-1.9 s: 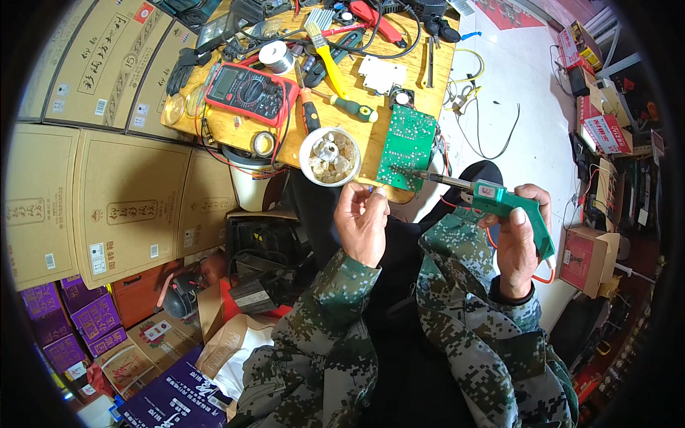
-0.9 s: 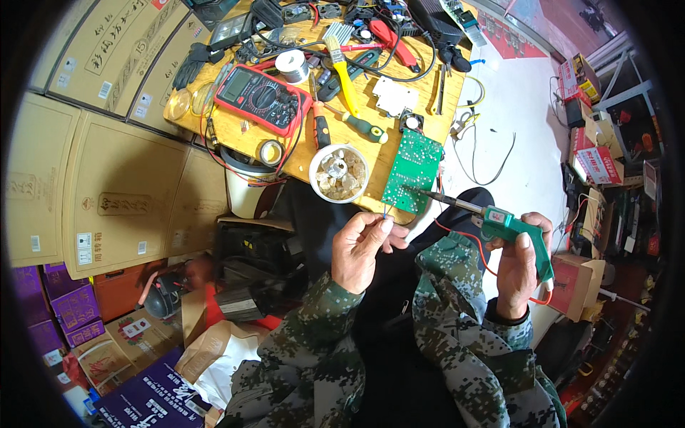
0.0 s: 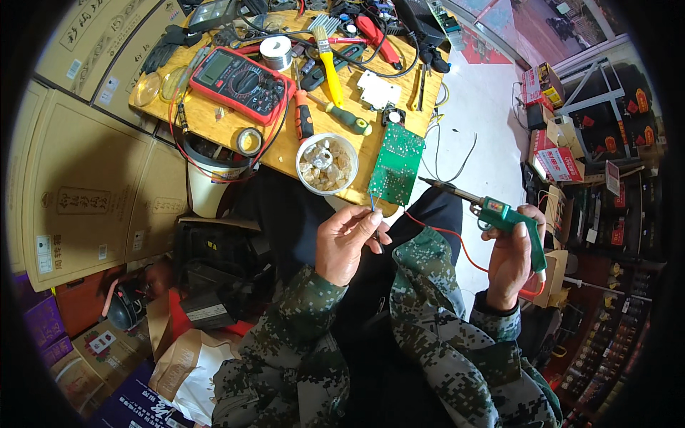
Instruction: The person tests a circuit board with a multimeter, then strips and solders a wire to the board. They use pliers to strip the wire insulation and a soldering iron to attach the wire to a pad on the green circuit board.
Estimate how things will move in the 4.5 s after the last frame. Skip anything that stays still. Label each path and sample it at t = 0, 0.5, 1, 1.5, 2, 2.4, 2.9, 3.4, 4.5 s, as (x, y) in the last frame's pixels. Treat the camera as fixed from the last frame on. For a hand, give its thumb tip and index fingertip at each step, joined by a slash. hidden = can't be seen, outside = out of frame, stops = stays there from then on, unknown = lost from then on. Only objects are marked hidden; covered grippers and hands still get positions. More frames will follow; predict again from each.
green soldering gun: (499, 213) (482, 225) (465, 226) (460, 225) (459, 225) (460, 223) (462, 221) (467, 227) (466, 225)
left hand: (377, 214)/(381, 213) (375, 216)/(381, 226) (374, 215)/(380, 223) (374, 215)/(381, 222) (373, 215)/(381, 222) (372, 215)/(381, 223) (373, 216)/(384, 222) (378, 215)/(387, 223) (380, 214)/(388, 225)
right hand: (525, 225)/(524, 208) (508, 242)/(512, 219) (488, 246)/(495, 223) (481, 242)/(488, 222) (479, 242)/(487, 221) (482, 240)/(488, 217) (485, 236)/(492, 216) (491, 246)/(500, 216) (490, 244)/(499, 215)

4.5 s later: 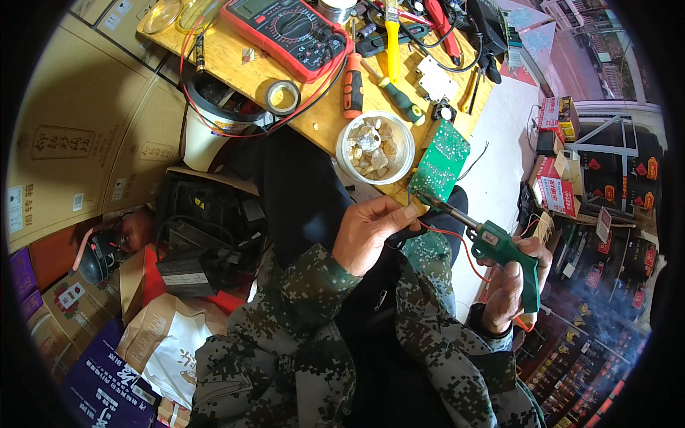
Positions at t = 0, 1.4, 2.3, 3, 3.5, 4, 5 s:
green soldering gun: (495, 243) (494, 241) (507, 240) (586, 227) (590, 228) (584, 225) (565, 228)
left hand: (411, 210)/(414, 223) (409, 210)/(414, 223) (408, 211)/(411, 225) (408, 211)/(414, 219) (412, 209)/(419, 216) (410, 210)/(418, 212) (403, 203)/(403, 200)
right hand: (514, 267)/(525, 242) (516, 264)/(526, 240) (532, 266)/(539, 241) (594, 260)/(593, 240) (598, 256)/(594, 243) (594, 254)/(592, 235) (584, 254)/(584, 233)

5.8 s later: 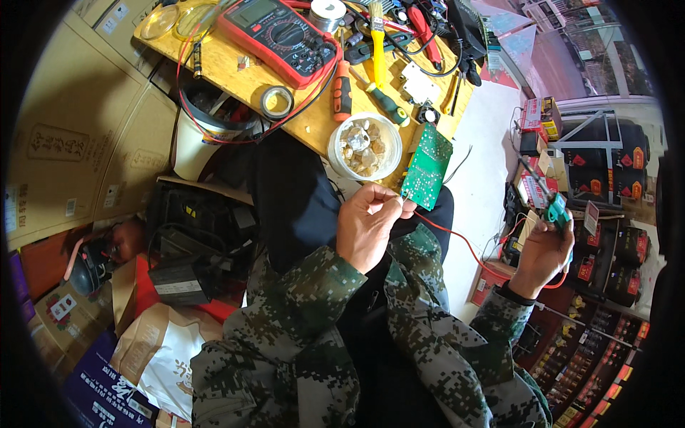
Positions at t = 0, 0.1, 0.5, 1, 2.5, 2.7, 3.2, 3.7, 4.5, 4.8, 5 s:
green soldering gun: (557, 211) (551, 209) (537, 210) (503, 218) (489, 215) (487, 214) (487, 214) (486, 214) (518, 210) (542, 206) (551, 207)
right hand: (572, 232)/(569, 211) (566, 226)/(563, 208) (559, 223)/(555, 207) (530, 225)/(526, 206) (517, 224)/(514, 202) (515, 221)/(512, 201) (512, 222)/(510, 202) (512, 221)/(510, 202) (545, 225)/(544, 205) (562, 226)/(559, 207) (568, 229)/(564, 210)

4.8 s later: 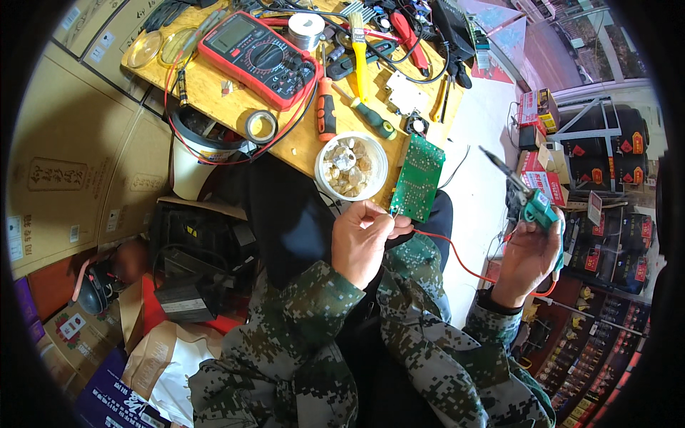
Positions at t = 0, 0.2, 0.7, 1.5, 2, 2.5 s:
green soldering gun: (538, 209) (548, 209) (552, 212) (556, 213) (556, 215) (551, 216)
short blue wire: (393, 216) (393, 217) (392, 215) (391, 215) (390, 216) (378, 229)
left hand: (389, 214)/(386, 219) (389, 214)/(386, 218) (390, 214)/(385, 218) (388, 213)/(384, 217) (387, 213)/(384, 217) (373, 247)/(363, 226)
right hand: (560, 228)/(556, 209) (567, 230)/(562, 211) (570, 235)/(566, 213) (572, 236)/(567, 219) stops

